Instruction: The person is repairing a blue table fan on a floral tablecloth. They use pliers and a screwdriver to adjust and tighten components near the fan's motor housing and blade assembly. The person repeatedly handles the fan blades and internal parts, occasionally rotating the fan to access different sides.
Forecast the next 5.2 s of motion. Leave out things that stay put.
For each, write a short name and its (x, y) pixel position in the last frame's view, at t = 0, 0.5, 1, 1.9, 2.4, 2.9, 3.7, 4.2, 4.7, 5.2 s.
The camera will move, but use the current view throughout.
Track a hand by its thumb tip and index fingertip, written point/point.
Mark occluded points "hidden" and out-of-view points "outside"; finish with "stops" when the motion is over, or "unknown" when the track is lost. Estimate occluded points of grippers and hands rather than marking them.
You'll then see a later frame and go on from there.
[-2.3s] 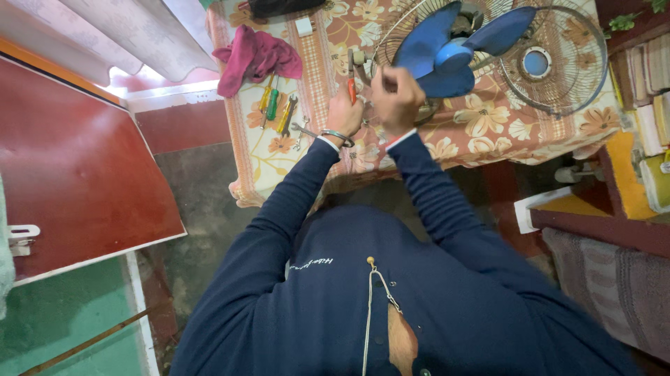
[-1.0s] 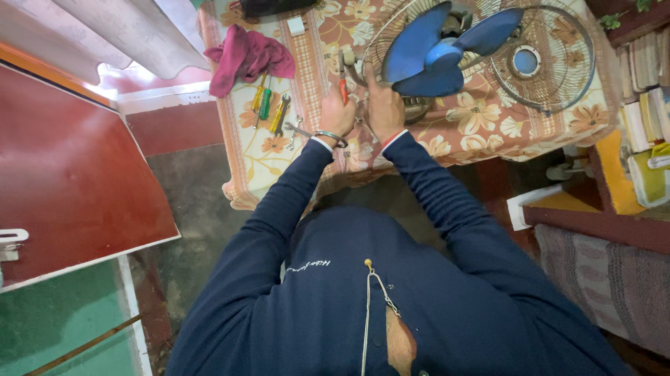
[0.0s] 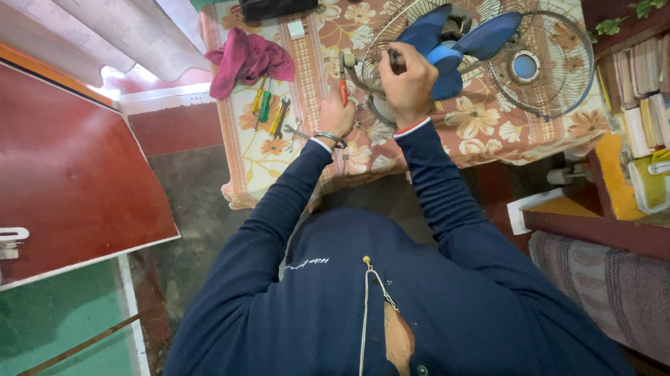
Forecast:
small dark metal spanner: (395, 61) (386, 57) (387, 55) (368, 76) (387, 104) (394, 68) (378, 55) (369, 74) (384, 96) (393, 100)
right hand: (385, 52)/(393, 45) (375, 49)/(381, 42) (377, 48)/(383, 40) (365, 91)/(369, 92) (390, 99)/(395, 94) (385, 59)/(394, 54) (372, 46)/(378, 32) (363, 65)/(367, 54) (381, 97)/(384, 94) (390, 92)/(399, 81)

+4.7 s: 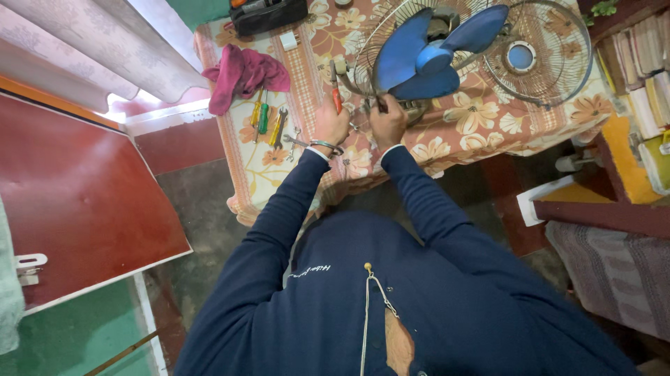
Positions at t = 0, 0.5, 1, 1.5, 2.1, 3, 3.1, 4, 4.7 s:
small dark metal spanner: (378, 100) (385, 105) (378, 73) (366, 66) (371, 90) (383, 70) (382, 70) (370, 67) (377, 102)
right hand: (375, 101)/(377, 98) (382, 98)/(390, 86) (370, 68)/(376, 54) (362, 61)/(363, 46) (372, 98)/(372, 97) (373, 60)/(380, 53) (371, 61)/(379, 54) (362, 61)/(367, 59) (374, 99)/(375, 96)

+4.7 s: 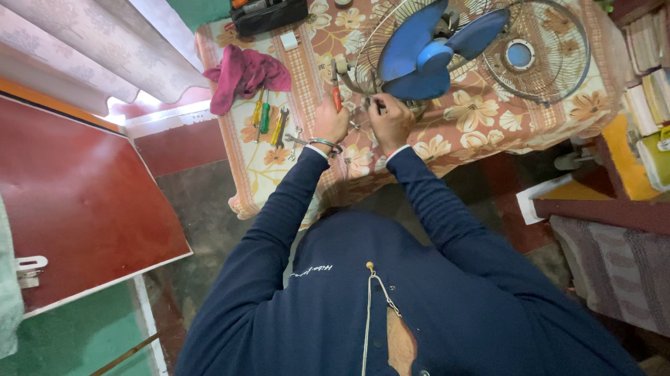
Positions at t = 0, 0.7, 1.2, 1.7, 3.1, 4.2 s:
red-handled pliers: (336, 91) (336, 86) (334, 91) (328, 74) (331, 93) (335, 94)
small dark metal spanner: (377, 102) (362, 91) hidden hidden hidden hidden
left hand: (341, 106)/(336, 98) (341, 103)/(337, 92) (338, 106)/(332, 92) (331, 93)/(330, 100) (336, 106)/(328, 82) (343, 110)/(333, 88)
right hand: (374, 99)/(375, 96) (354, 93)/(355, 94) (358, 70)/(362, 68) (360, 67)/(362, 63) (355, 75)/(358, 71) (359, 72)/(358, 72)

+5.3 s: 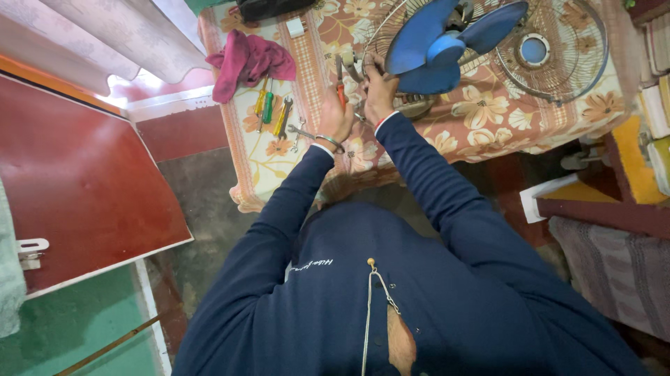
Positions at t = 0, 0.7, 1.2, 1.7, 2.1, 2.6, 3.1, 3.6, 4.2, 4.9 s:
red-handled pliers: (340, 88) (343, 85) (335, 82) (335, 86) (338, 88) (338, 86) (322, 76) (321, 61) (330, 61) (331, 60)
left hand: (347, 102)/(339, 83) (351, 99)/(341, 89) (342, 97)/(337, 84) (342, 102)/(334, 83) (344, 103)/(337, 83) (343, 103)/(336, 87) (331, 92)/(327, 84) (337, 65)/(334, 62) stops
right hand: (367, 62)/(369, 57) (366, 62)/(367, 57) (362, 62)/(361, 55) (341, 73)/(365, 56) (343, 72)/(365, 58) (344, 72)/(367, 57) (360, 69)/(367, 55) (373, 63)/(377, 61) stops

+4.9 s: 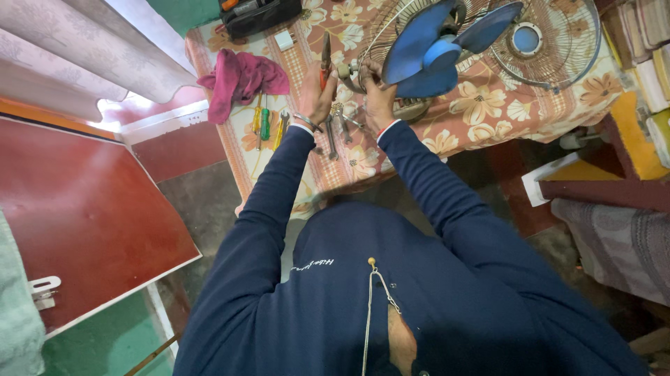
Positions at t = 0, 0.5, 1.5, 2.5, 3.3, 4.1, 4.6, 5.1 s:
left hand: (333, 72)/(329, 72) (334, 73)/(332, 72) (332, 70)/(330, 75) (332, 77)/(330, 77) (334, 73)/(332, 80) (336, 74)/(337, 85) (333, 78)/(329, 70) (331, 73)/(327, 78)

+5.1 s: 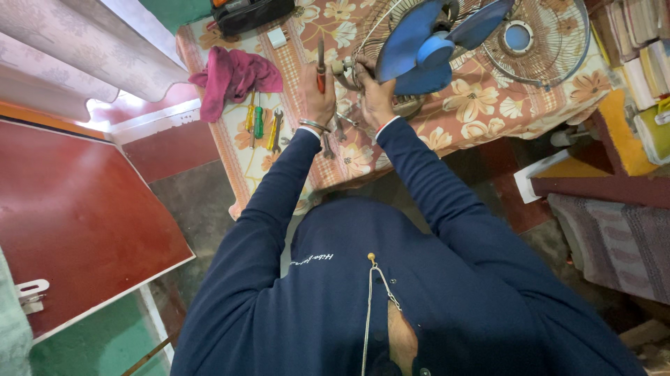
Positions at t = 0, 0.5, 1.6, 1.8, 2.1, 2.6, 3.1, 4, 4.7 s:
red-handled pliers: (320, 72) (318, 62) (339, 67) (333, 67) (331, 68) (322, 70) (301, 69) (287, 72) (288, 82)
blue-bladed table fan: (434, 51) (435, 52) (449, 58) stops
left hand: (329, 68)/(325, 73) (328, 64)/(325, 80) (344, 72)/(337, 69) (343, 71)/(336, 74) (342, 74)/(335, 75) (333, 77)/(332, 88) (309, 75)/(305, 76) (295, 71)/(290, 79) (296, 81)/(295, 89)
right hand: (359, 67)/(360, 58) (363, 77)/(363, 75) (364, 84)/(368, 84) (368, 86)/(371, 85) (368, 87)/(371, 87) (375, 94)/(378, 93) (346, 106)/(347, 105) (325, 76)/(327, 73) (313, 73)/(316, 68)

